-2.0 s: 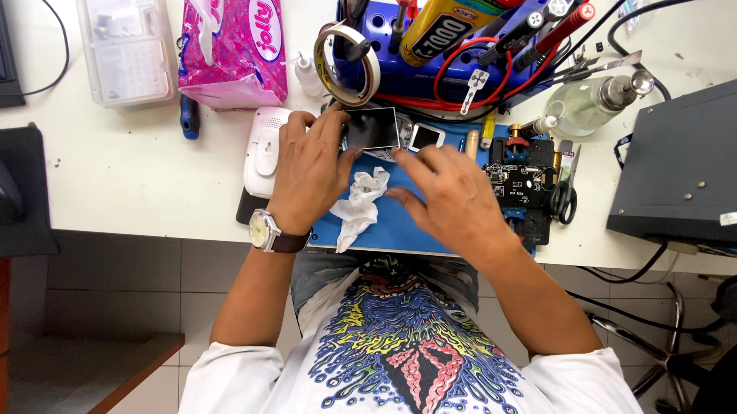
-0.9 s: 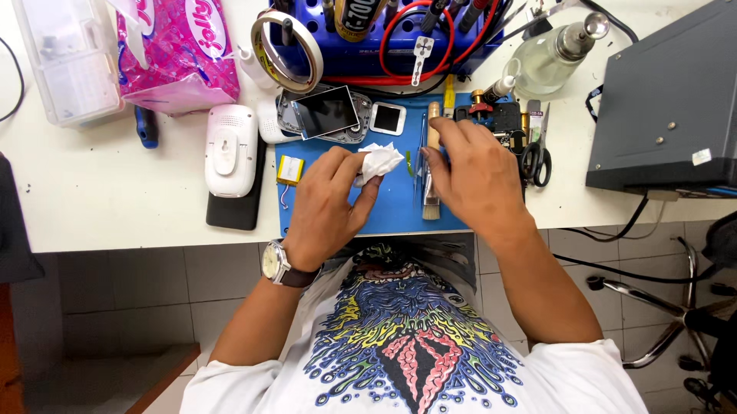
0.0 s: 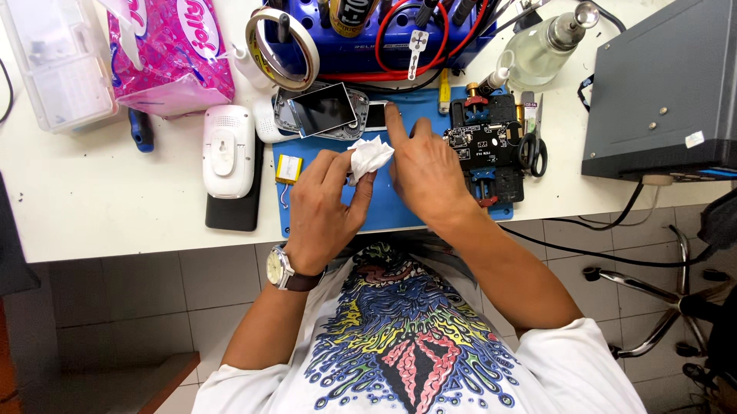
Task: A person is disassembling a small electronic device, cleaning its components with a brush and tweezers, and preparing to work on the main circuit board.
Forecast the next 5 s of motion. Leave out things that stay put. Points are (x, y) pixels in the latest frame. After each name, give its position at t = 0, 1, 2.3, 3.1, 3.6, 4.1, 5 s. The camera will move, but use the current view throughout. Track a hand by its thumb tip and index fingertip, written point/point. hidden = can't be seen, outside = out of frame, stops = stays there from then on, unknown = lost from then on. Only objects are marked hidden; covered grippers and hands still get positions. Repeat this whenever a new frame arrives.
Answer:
crumpled white tissue: (368, 156) (447, 155) (570, 112) (558, 118) stops
wooden-handled brush: (393, 120) (515, 107) (605, 121) (543, 163) (550, 161) (487, 159) (552, 114)
clamp holder with black circuit board: (486, 149) (486, 149) (520, 144) (501, 145) (506, 154) (439, 181) (411, 183)
left hand: (368, 166)/(363, 155) (443, 170)/(441, 151) (477, 135)/(474, 113) (470, 140)/(448, 103) (469, 131)/(435, 98) (400, 194)/(364, 138) (368, 210)/(352, 157)
right hand: (404, 158)/(391, 106) (510, 128)/(509, 69) (574, 138)/(571, 114) (468, 204)/(514, 163) (477, 209)/(520, 161) (460, 226)/(459, 164) (539, 124)/(561, 56)

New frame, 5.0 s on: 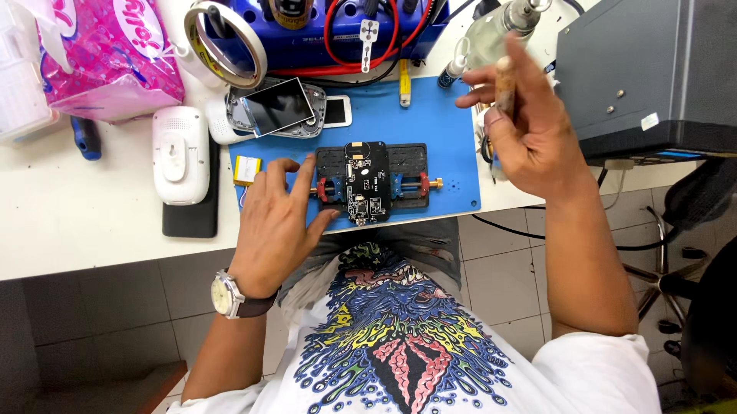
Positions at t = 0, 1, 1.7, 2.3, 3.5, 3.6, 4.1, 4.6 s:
wooden-handled brush: (503, 103) (603, 65) (587, 38) (572, 41) (428, 179) (430, 176) (420, 214) (422, 217)
clamp holder with black circuit board: (371, 181) (399, 162) (402, 154) (398, 159) (386, 162) stops
left hand: (333, 210)/(311, 156) (372, 182)/(356, 143) (404, 173)/(395, 135) (384, 171)/(379, 139) (361, 194)/(342, 162) stops
right hand: (494, 114)/(506, 43) (587, 59)/(607, 58) (572, 33)/(597, 28) (557, 35)/(566, 31) (405, 173)/(420, 169) (411, 167)/(428, 167) (390, 207)/(393, 197) (394, 201)/(388, 196)

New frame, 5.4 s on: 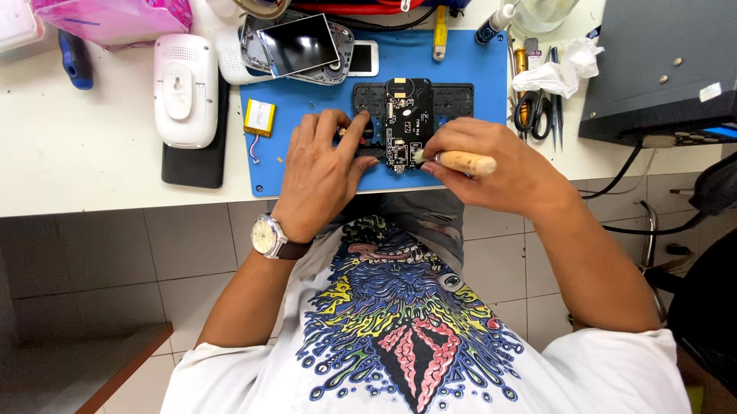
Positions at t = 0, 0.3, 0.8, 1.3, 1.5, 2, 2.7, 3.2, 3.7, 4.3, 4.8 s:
wooden-handled brush: (456, 161) (453, 165) (444, 156) (425, 156) (470, 147) (642, 5) outside outside outside (480, 110) (444, 124)
clamp holder with black circuit board: (411, 123) (412, 123) (410, 123) (411, 119) (411, 122) (427, 106) (435, 109) (433, 107) (428, 112) (413, 113) (411, 115)
left hand: (375, 157)/(365, 115) (374, 157)/(365, 114) (374, 157)/(364, 115) (373, 157)/(364, 117) (374, 155)/(364, 111) (436, 120)/(432, 77) (474, 113)/(471, 72) (466, 112)/(464, 75) (434, 112)/(434, 71) (378, 146)/(366, 102) (375, 149)/(366, 105)
right hand: (429, 164)/(429, 160) (426, 167)/(428, 167) (414, 165)/(413, 162) (394, 152)/(394, 154) (425, 140)/(428, 135) outside outside outside outside (422, 123)/(427, 112) (401, 118)/(402, 113)

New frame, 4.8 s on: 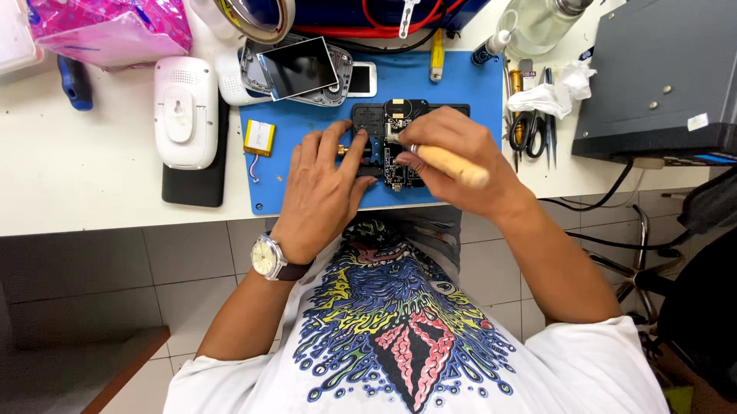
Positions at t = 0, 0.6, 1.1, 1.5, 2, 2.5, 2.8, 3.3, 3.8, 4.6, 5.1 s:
crumpled white tissue: (553, 92) (553, 92) (553, 92) (553, 92) (563, 89) (518, 93) (416, 111) (393, 125) (411, 161) (385, 163) (391, 165)
wooden-handled brush: (440, 159) (461, 149) (459, 190) (457, 172) (588, 108) (630, 179) (548, 132) (439, 82) (428, 93) (448, 164) (483, 166)
clamp holder with black circuit board: (408, 143) (409, 145) (410, 144) (410, 144) (423, 141) (416, 144) stops
left hand: (371, 175)/(363, 134) (373, 177)/(363, 135) (371, 176)/(363, 135) (372, 176)/(362, 133) (436, 172)/(432, 126) (460, 161)/(451, 87) (409, 142)/(351, 51) (390, 146)/(360, 71) (420, 172)/(394, 57) (371, 162)/(361, 157) (367, 167)/(366, 159)
right hand: (398, 151)/(398, 147) (419, 144)/(426, 139) (420, 185)/(420, 183) (420, 168)/(423, 168) (544, 117)/(549, 131) (555, 159)/(549, 160) (482, 147)/(471, 142) (419, 113)/(435, 116) (412, 139)/(407, 130) (407, 163)/(412, 152) (436, 166)/(437, 158)

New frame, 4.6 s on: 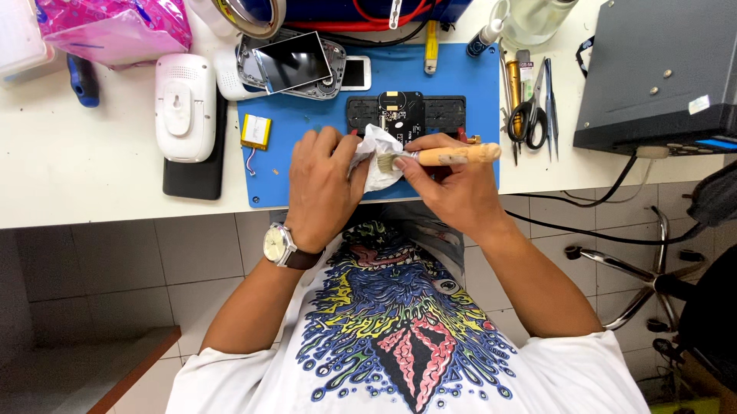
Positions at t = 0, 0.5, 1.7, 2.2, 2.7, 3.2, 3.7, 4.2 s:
crumpled white tissue: (379, 156) (385, 159) (400, 129) (433, 153) (400, 147) (411, 121) (412, 125) (405, 130)
wooden-handled brush: (441, 156) (477, 157) (483, 111) (552, 119) (456, 138) (483, 132) (480, 128) (459, 190)
left hand: (367, 156)/(356, 152) (363, 162)/(361, 154) (387, 166)/(386, 140) (392, 156)/(404, 147) (383, 156)/(383, 146) (379, 134)/(376, 132) (379, 145)/(383, 138) (393, 138)/(386, 134)
right hand: (400, 155)/(405, 145) (430, 159)/(431, 150) (448, 112)/(451, 112) (501, 105)/(498, 103) (410, 140)/(410, 135) (434, 127)/(435, 118) (444, 132)/(447, 131) (425, 183)/(419, 172)

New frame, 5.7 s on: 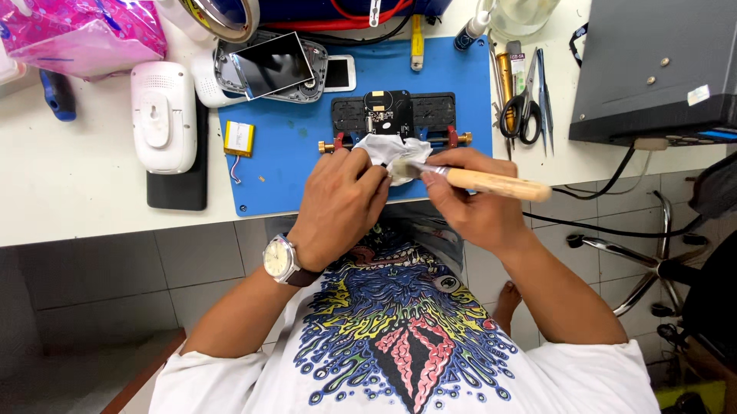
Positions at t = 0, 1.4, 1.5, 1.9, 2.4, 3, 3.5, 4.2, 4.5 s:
crumpled white tissue: (393, 155) (376, 155) (380, 157) (370, 153) (360, 150) (357, 140) (353, 137) (359, 145) (358, 153)
wooden-handled brush: (472, 179) (437, 175) (449, 148) (472, 146) (419, 153) (445, 129) (425, 101) (420, 109) (422, 131)
left hand: (386, 177)/(378, 181) (365, 174)/(362, 177) (363, 175)/(360, 175) (353, 164)/(351, 165) (356, 177)/(356, 175) stops
right hand: (430, 169)/(427, 159) (395, 172)/(396, 166) (407, 139)/(410, 140) (421, 139)/(417, 134) (379, 161)/(380, 165) (389, 143)/(389, 137) (381, 123)/(384, 126) (380, 123)/(398, 135) (373, 147)/(375, 151)

